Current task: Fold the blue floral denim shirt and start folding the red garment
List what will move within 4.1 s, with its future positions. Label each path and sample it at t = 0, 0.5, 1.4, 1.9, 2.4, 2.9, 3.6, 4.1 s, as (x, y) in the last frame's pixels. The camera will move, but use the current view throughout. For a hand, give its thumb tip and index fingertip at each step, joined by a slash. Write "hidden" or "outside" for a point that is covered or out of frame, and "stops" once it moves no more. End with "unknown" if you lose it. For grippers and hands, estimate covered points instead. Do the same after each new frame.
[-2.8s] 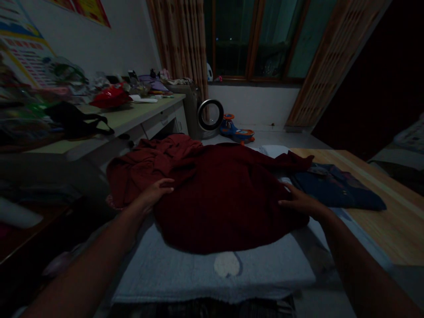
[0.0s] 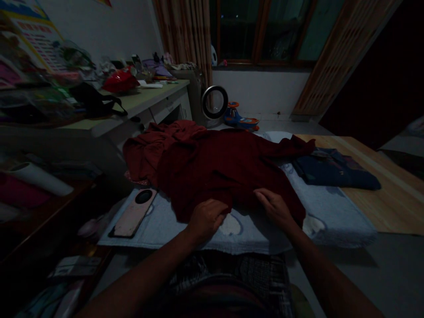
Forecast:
left hand: (225, 216)/(230, 212) (234, 236)/(236, 229) (182, 205)/(188, 191) (163, 216)/(171, 212) (165, 179)/(156, 170) unknown
right hand: (255, 194)/(249, 195) (248, 223)/(235, 210) (277, 206)/(270, 192) (304, 217)/(291, 217) (263, 195)/(261, 183) (250, 204)/(249, 191) (269, 170)/(265, 164) (280, 151)/(284, 153)

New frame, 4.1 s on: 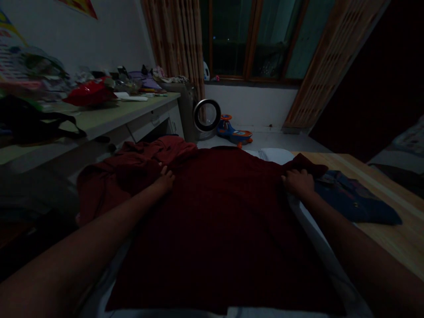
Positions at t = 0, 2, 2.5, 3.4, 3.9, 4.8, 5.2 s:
dark red long-sleeved shirt: (222, 216) (221, 199) (222, 200) (223, 205) (223, 213) (221, 216) (221, 216)
left hand: (174, 183)/(178, 182) (196, 148)/(195, 146) (220, 165)/(217, 159) (198, 181)/(196, 173) (209, 209)/(209, 196) (217, 254)/(221, 233) (231, 300)/(238, 271)
right hand: (282, 176)/(286, 177) (252, 152)/(251, 152) (232, 162)/(235, 158) (247, 181)/(249, 173) (254, 202)/(252, 191) (253, 234)/(252, 215) (261, 249)/(258, 229)

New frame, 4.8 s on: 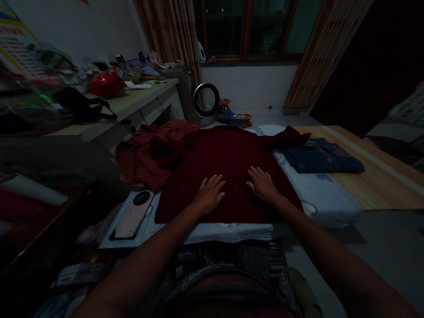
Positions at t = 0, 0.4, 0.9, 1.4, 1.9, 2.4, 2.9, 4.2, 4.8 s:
left hand: (223, 195)/(225, 184) (233, 216)/(238, 203) (230, 210)/(236, 210) (222, 221)/(230, 219) (226, 222)/(231, 212) (223, 221)/(228, 220) (228, 221)/(231, 214) (221, 178)/(221, 168) (230, 172)/(227, 168)
right hand: (248, 184)/(248, 173) (254, 193)/(252, 182) (247, 218)/(245, 212) (249, 209)/(243, 212) (237, 214)/(233, 214) (264, 207)/(260, 204) (289, 201)/(289, 190) (234, 178)/(235, 167) (254, 170)/(262, 163)

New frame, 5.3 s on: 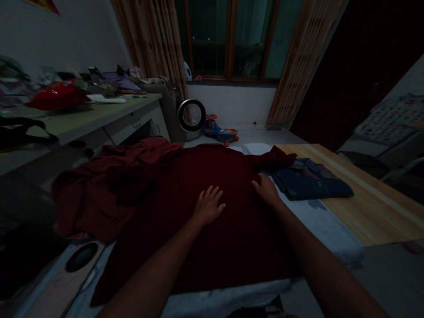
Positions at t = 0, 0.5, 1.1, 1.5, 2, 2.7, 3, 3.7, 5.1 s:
dark red long-sleeved shirt: (209, 210) (207, 209) (207, 210) (207, 210) (207, 211) (197, 210) (195, 211) (192, 206) (197, 208)
left hand: (224, 205)/(222, 192) (224, 204)/(222, 191) (228, 193)/(221, 176) (239, 179)/(233, 174) (226, 159)/(226, 158) (183, 165)/(181, 163) unknown
right hand: (254, 181)/(257, 174) (270, 156)/(275, 151) (265, 198)/(262, 200) (281, 224)/(284, 223) (274, 231)/(267, 216) (235, 257)/(227, 233) (249, 235)/(240, 227) (243, 272)/(240, 245) (234, 184)/(232, 177)

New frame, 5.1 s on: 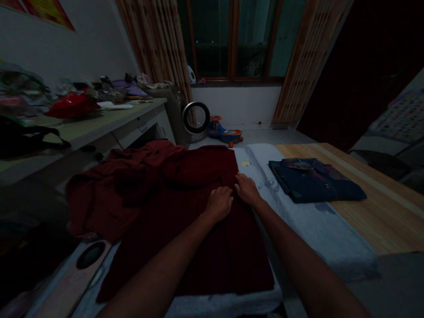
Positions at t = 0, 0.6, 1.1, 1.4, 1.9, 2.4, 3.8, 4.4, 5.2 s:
left hand: (233, 201)/(234, 195) (182, 173)/(168, 166) unknown
right hand: (236, 186)/(234, 178) (228, 191)/(227, 181) (220, 180)/(219, 173) (219, 180)/(219, 174) (243, 182)/(243, 184) (247, 212)/(242, 199) (231, 157)/(227, 154) (219, 170)/(220, 163) (228, 199)/(228, 188)

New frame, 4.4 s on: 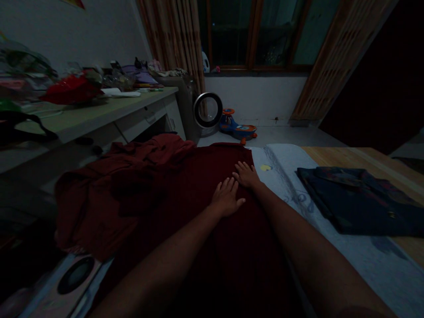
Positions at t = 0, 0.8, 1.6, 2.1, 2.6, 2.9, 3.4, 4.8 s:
dark red long-sleeved shirt: (209, 216) (206, 227) (206, 225) (202, 236) stops
pink smartphone: (61, 293) (61, 293) (61, 293) (61, 293) (74, 285) (75, 291) (57, 281) (37, 306)
left hand: (245, 201)/(239, 183) (239, 219)/(236, 201) (248, 280)/(242, 243) (186, 302)/(188, 263) (74, 309)/(61, 290) (72, 316)/(62, 294) outside/(44, 301) outside/(27, 314)
right hand: (233, 174)/(234, 166) (245, 215)/(244, 199) (252, 253)/(250, 229) (228, 275)/(226, 244) stops

